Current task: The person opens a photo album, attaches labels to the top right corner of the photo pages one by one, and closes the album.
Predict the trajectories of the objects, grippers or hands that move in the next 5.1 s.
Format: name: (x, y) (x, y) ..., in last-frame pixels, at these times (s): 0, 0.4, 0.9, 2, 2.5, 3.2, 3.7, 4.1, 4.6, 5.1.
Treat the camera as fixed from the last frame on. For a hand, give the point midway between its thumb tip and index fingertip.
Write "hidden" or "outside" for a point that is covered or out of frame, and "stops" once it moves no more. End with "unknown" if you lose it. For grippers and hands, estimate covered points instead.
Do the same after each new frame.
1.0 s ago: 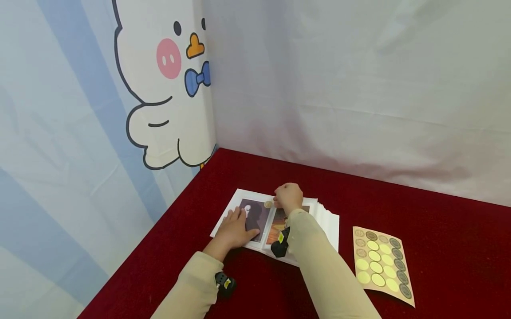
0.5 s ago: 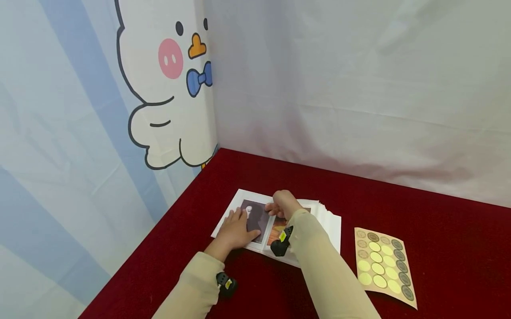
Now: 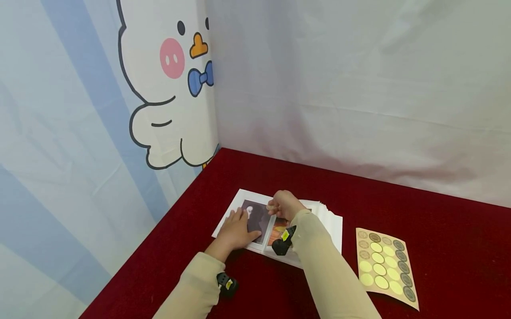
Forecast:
left hand: (250, 218) (250, 217) (251, 217) (267, 218) (280, 213) (302, 215) (316, 218) (323, 218) (328, 221) (340, 229)
right hand: (268, 201) (273, 192) (286, 189) (306, 192) (319, 194) (337, 205) (348, 207) (360, 212) (368, 213) (382, 225)

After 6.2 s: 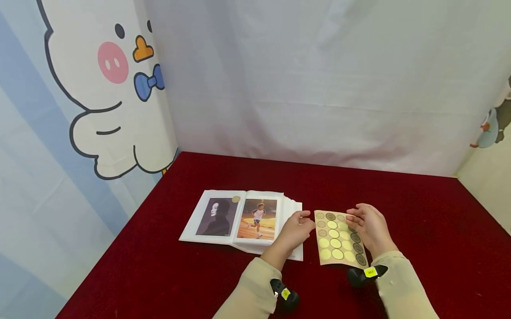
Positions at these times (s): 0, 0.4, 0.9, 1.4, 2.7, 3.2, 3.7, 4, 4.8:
sheet of round gold stickers: (339, 238) (339, 238) (341, 237) (342, 233) (323, 217) (324, 218) (326, 223) stops
left hand: (306, 215) (308, 214) (309, 215) (319, 221) (319, 203) (320, 203) (321, 203) (320, 203) (316, 205)
right hand: (347, 202) (356, 209) (355, 213) (354, 214) (324, 204) (320, 206) (322, 207) stops

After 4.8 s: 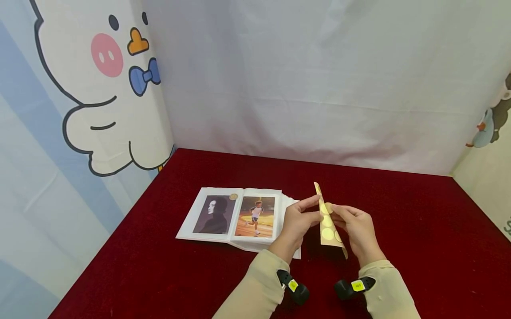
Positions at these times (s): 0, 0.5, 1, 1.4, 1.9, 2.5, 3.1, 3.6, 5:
sheet of round gold stickers: (330, 222) (330, 223) (333, 225) (336, 229) (333, 232) (337, 231) (340, 238) (339, 238) (334, 239)
round gold sticker: (328, 207) (334, 207) (341, 202) (341, 201) (337, 201) (340, 200) (343, 201) (341, 204) (335, 201)
left hand: (315, 203) (315, 204) (317, 206) (320, 210) (310, 221) (315, 215) (314, 226) (310, 227) (309, 207)
right hand: (323, 203) (329, 202) (334, 198) (335, 197) (331, 201) (335, 197) (337, 197) (335, 200) (329, 199)

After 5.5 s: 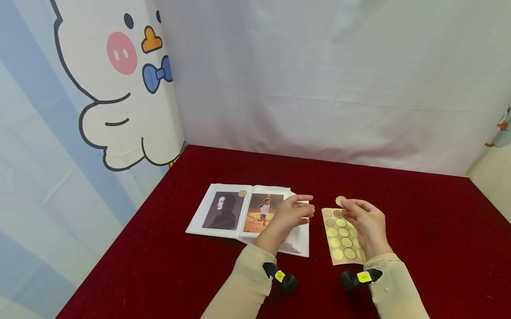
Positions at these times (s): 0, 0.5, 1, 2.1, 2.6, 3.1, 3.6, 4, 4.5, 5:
round gold sticker: (341, 200) (335, 201) (332, 199) (328, 200) (325, 200) (315, 198) (305, 192) (298, 191) (292, 190) (288, 191)
left hand: (307, 201) (298, 201) (285, 198) (261, 198) (252, 200) (249, 202) stops
right hand: (336, 198) (330, 197) (328, 197) (323, 197) (321, 196) (311, 195) (301, 189) (295, 187) (289, 186) (284, 188)

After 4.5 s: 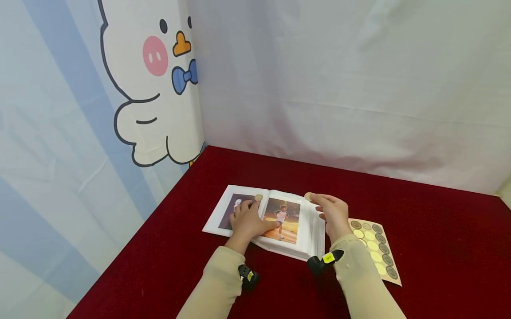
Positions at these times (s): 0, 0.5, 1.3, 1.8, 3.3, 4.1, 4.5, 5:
round gold sticker: (309, 197) (303, 197) (298, 200) (297, 203) (301, 202) (305, 196) stops
left hand: (265, 207) (265, 207) (265, 208) (265, 208) (266, 208) (267, 208) (269, 210) (274, 216)
right hand: (306, 193) (301, 194) (297, 198) (297, 201) (299, 202) (310, 196) (311, 198) (310, 200)

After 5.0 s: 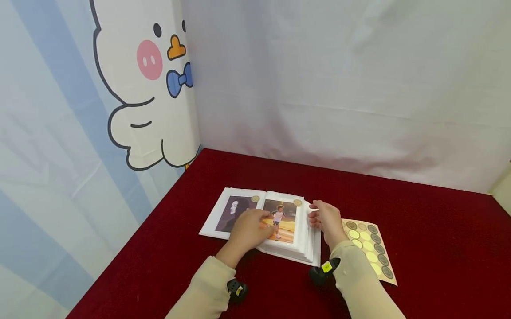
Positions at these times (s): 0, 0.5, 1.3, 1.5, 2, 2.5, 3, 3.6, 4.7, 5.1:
left hand: (270, 218) (274, 229) (274, 226) (270, 227) (274, 229) (259, 220) (248, 215) (236, 211) (216, 218) (216, 221)

